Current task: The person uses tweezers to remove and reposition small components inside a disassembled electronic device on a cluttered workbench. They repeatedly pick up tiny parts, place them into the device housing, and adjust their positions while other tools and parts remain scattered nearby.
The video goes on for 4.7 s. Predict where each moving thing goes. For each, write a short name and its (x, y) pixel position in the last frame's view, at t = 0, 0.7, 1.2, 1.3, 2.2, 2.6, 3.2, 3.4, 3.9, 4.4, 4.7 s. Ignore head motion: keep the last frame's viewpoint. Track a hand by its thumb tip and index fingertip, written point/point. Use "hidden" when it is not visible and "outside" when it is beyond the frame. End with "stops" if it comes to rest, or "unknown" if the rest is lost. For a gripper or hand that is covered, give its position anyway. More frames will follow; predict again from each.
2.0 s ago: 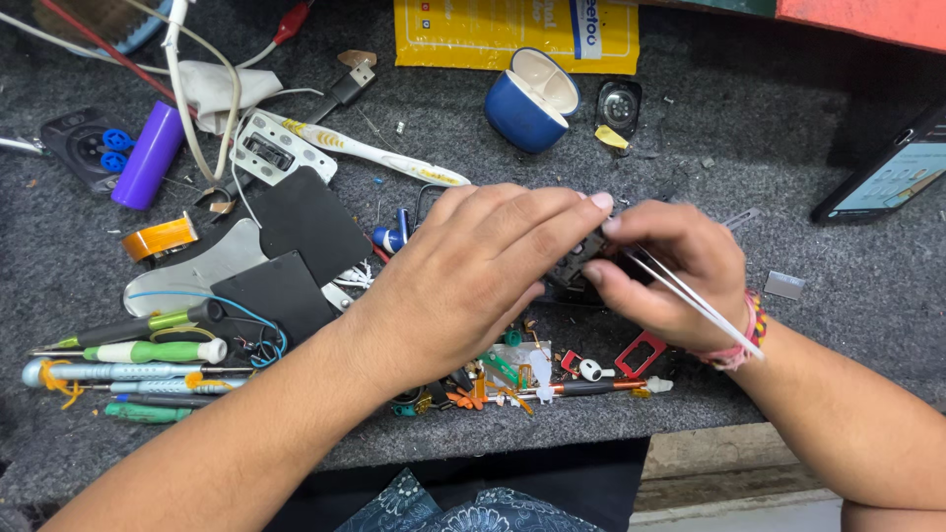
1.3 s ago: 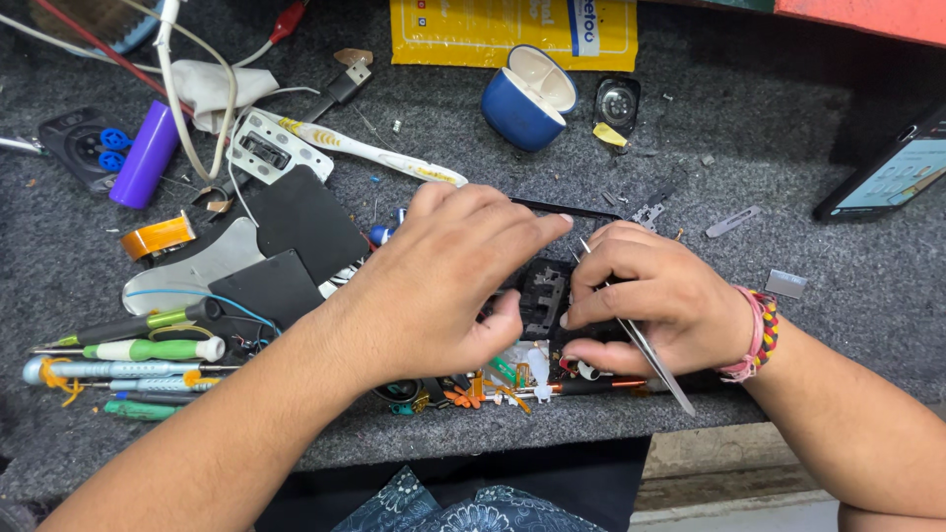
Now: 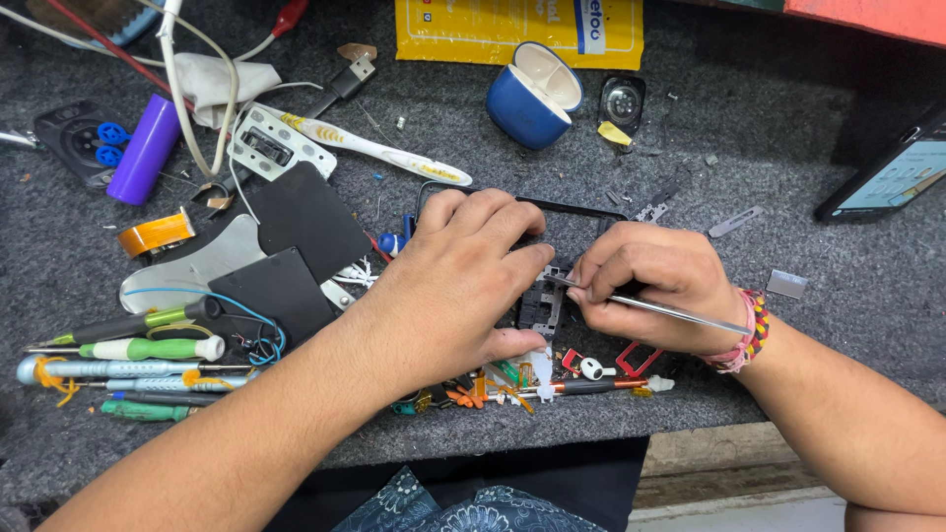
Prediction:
metal tweezers: (650, 306) (646, 305) (653, 285) (663, 253) (651, 264) (627, 273) (625, 271) (622, 272) (619, 274) (614, 278) (612, 280)
black rectangular plastic module: (541, 304) (538, 306) (539, 306) (540, 306) (516, 229) stops
left hand: (535, 355)/(545, 257) (534, 357)/(543, 260) (533, 354)/(547, 260) (534, 355)/(548, 257) (504, 223)/(500, 177) (505, 232)/(500, 180) stops
right hand: (581, 310)/(601, 299) (575, 309)/(596, 300) (575, 290)/(602, 283) (590, 269)/(617, 260) (584, 265)/(613, 256) (565, 275)/(588, 267) (563, 275)/(581, 267) (560, 278)/(578, 269) (557, 282)/(569, 271) stops

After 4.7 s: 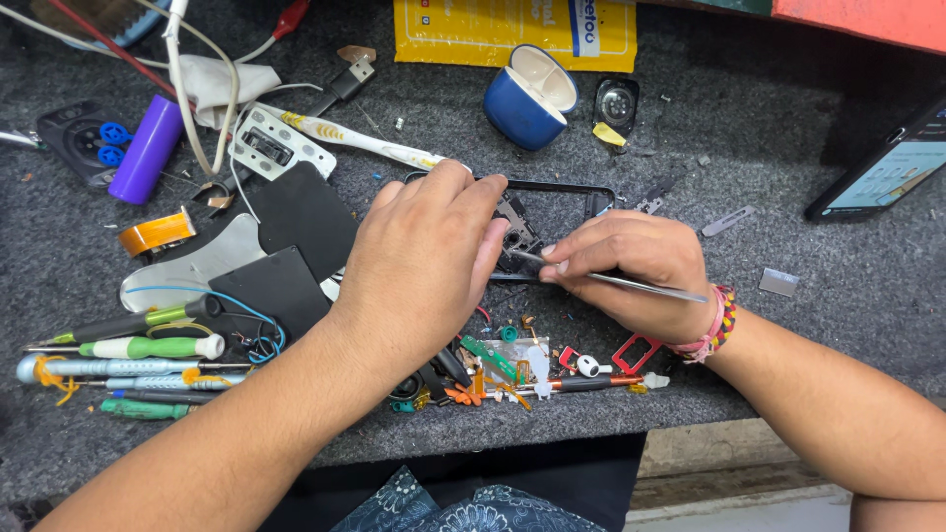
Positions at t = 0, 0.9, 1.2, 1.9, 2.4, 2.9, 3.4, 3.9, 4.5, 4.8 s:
metal tweezers: (609, 279) (618, 268) (619, 263) (622, 261) (619, 269) (615, 272) (624, 266) stops
right hand: (556, 282)/(563, 274) (556, 275)/(578, 264) (553, 270)/(575, 261) (559, 267)/(582, 258) (559, 269)/(583, 264) (554, 274)/(575, 269) (562, 270)/(582, 264) stops

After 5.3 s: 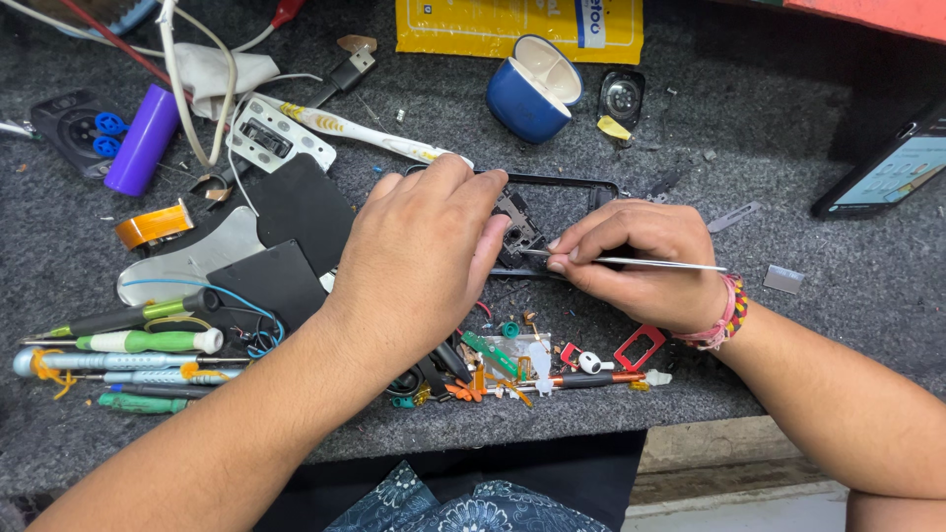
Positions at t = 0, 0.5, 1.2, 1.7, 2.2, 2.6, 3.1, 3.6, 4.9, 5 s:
metal tweezers: (624, 262) (619, 273) (645, 258) (687, 248) (689, 238) (696, 230) (705, 223) (668, 147) (593, 263) (613, 256)
black phone housing frame: (540, 226) (540, 226) (540, 226) (540, 226) (575, 218) (586, 209) (577, 218) (579, 228) (591, 187) (591, 177)
black rectangular plastic module: (517, 225) (513, 226) (516, 229) (526, 231) (547, 240) (577, 255) (577, 255) (577, 255) (571, 220) (578, 212)
small square black part with yellow tab: (619, 98) (619, 98) (619, 98) (619, 98) (619, 98) (619, 98) (619, 98) (631, 96) (527, 242) (527, 247)
left hand: (501, 229)/(497, 178) (499, 229)/(494, 178) (500, 234)/(498, 182) (485, 209)/(506, 175) (513, 229)/(526, 195) (517, 255)/(520, 206) (541, 306)/(553, 268) (498, 198)/(494, 177) (521, 288)/(523, 207) (524, 290)/(529, 211)
right hand: (561, 267)/(580, 264) (556, 272)/(576, 269) (571, 251)/(600, 251) (607, 234)/(635, 238) (607, 231)/(617, 181) (617, 220)/(635, 172) (628, 185)/(647, 159) (621, 125)/(652, 79) (555, 279)/(555, 189) (564, 257)/(564, 182)

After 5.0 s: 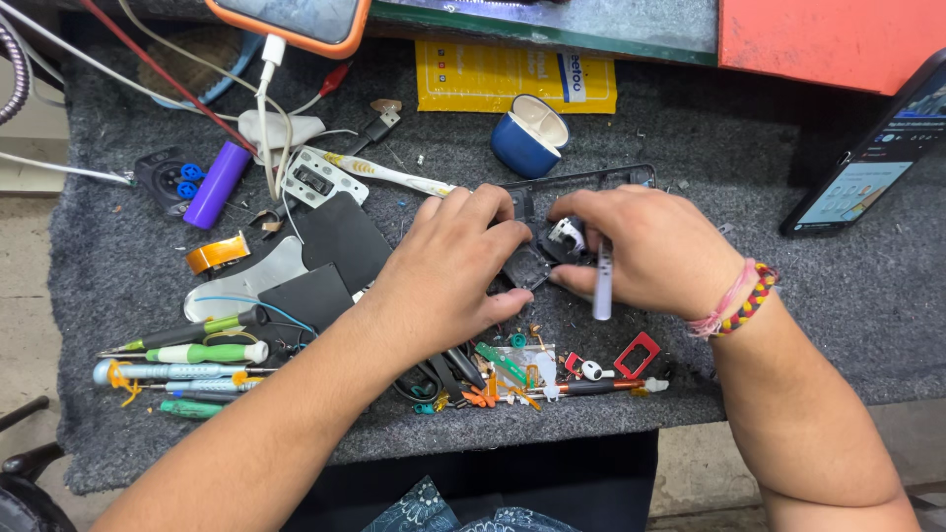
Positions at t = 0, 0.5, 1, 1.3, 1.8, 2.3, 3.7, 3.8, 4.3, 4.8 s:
metal tweezers: (603, 275) (620, 231) (677, 243) (591, 269) (574, 255) (564, 251) (579, 258) (581, 259) (623, 217) (644, 198)
black phone housing frame: (576, 207) (574, 184) (569, 188) (569, 188) (569, 188) (569, 188) (593, 201) (592, 197) (565, 182) (536, 129)
black rectangular plastic module: (568, 236) (579, 203) (611, 123) stops
small square black part with yellow tab: (526, 267) (503, 272) (496, 286) (492, 284) (498, 280) (495, 282) (512, 324) (513, 324) (505, 290) (504, 277)
left hand: (526, 306)/(527, 238) (489, 304)/(525, 236) (472, 305)/(511, 260) (491, 328)/(477, 268) (488, 322)/(472, 268) (487, 320)/(472, 270) (491, 322)/(489, 312) (492, 321)/(490, 314) (490, 312)/(462, 306) (484, 314)/(504, 246)
right hand: (560, 278)/(557, 214) (564, 234)/(574, 193) (583, 240)/(586, 250) (554, 295)/(558, 285) (543, 282)/(547, 268) (535, 278)/(539, 266) (562, 292)/(565, 276) (565, 295)/(568, 278) (580, 246)/(596, 235) (591, 207)/(608, 203)

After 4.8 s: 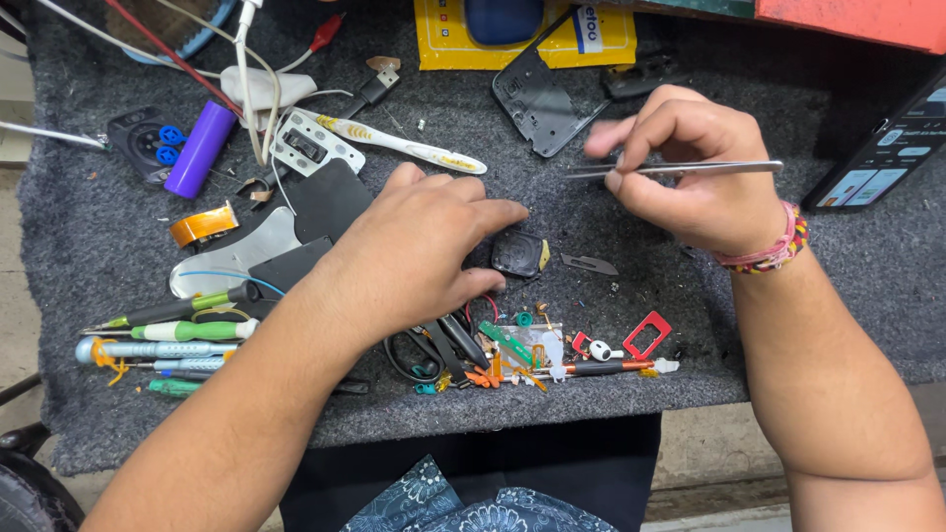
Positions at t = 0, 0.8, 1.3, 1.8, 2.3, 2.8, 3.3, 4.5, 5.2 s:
metal tweezers: (674, 168) (602, 212) (595, 240) (582, 261) (588, 232) (589, 220) (590, 198) (610, 174) (662, 160)
small square black part with yellow tab: (517, 253) (511, 238) (511, 240) (506, 240) (509, 239) (508, 241) (510, 244) (550, 255) (542, 240)
left hand: (494, 292)/(517, 220) (492, 268)/(489, 217) (495, 267)/(485, 222) (490, 265)/(482, 225) (489, 265)/(481, 227) (485, 264)/(484, 230) (487, 267)/(487, 233) (522, 287)/(532, 229) (517, 273)/(519, 215)
right hand: (614, 178)/(634, 174) (559, 228)/(583, 221) (549, 251)/(577, 248) (539, 266)/(562, 264) (534, 232)/(573, 234) (535, 226)/(573, 227) (547, 218)/(574, 209) (599, 192)/(613, 170) (636, 179)/(657, 163)

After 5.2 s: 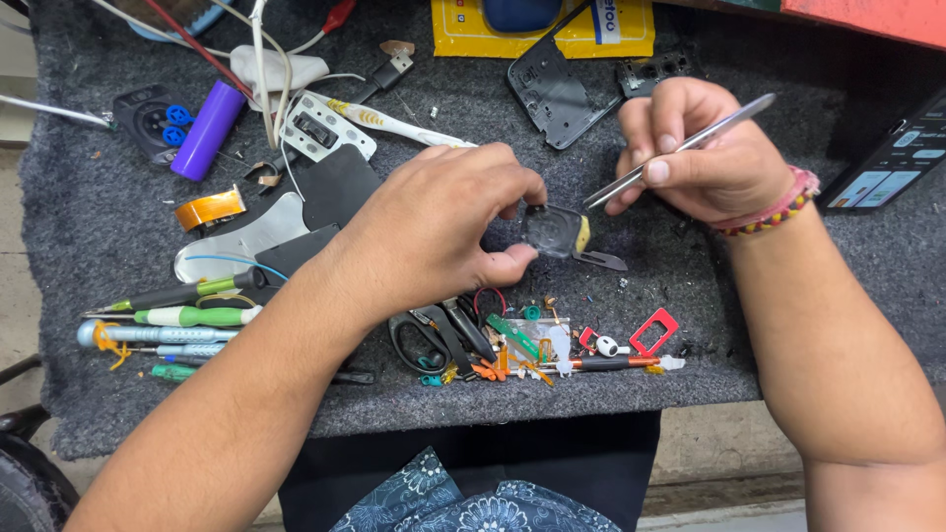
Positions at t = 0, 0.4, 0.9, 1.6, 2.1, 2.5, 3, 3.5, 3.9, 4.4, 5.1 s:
metal tweezers: (680, 151) (655, 220) (648, 248) (641, 259) (689, 232) (643, 214) (614, 212) (597, 230) (609, 226) stops
small square black part with yellow tab: (554, 231) (548, 224) (533, 221) (531, 225) (526, 201) (519, 204) (515, 208) stops
left hand: (528, 263)/(532, 204) (529, 253)/(532, 194) (537, 249)/(549, 184) (544, 257)/(555, 194) (508, 214)/(531, 161) (523, 249)/(510, 177) (524, 248)/(502, 188) (522, 246)/(505, 190) (517, 247)/(508, 185) (516, 246)/(509, 181) (514, 243)/(508, 176)
right hand: (652, 170)/(675, 154) (574, 213)/(578, 189) (563, 207)/(564, 189) (566, 209)/(572, 194) (607, 174)/(594, 182) (567, 220)/(589, 208) (551, 213)/(575, 203) (545, 223)/(566, 216) (549, 223)/(576, 216) (540, 220)/(566, 216) (543, 218)/(573, 213)

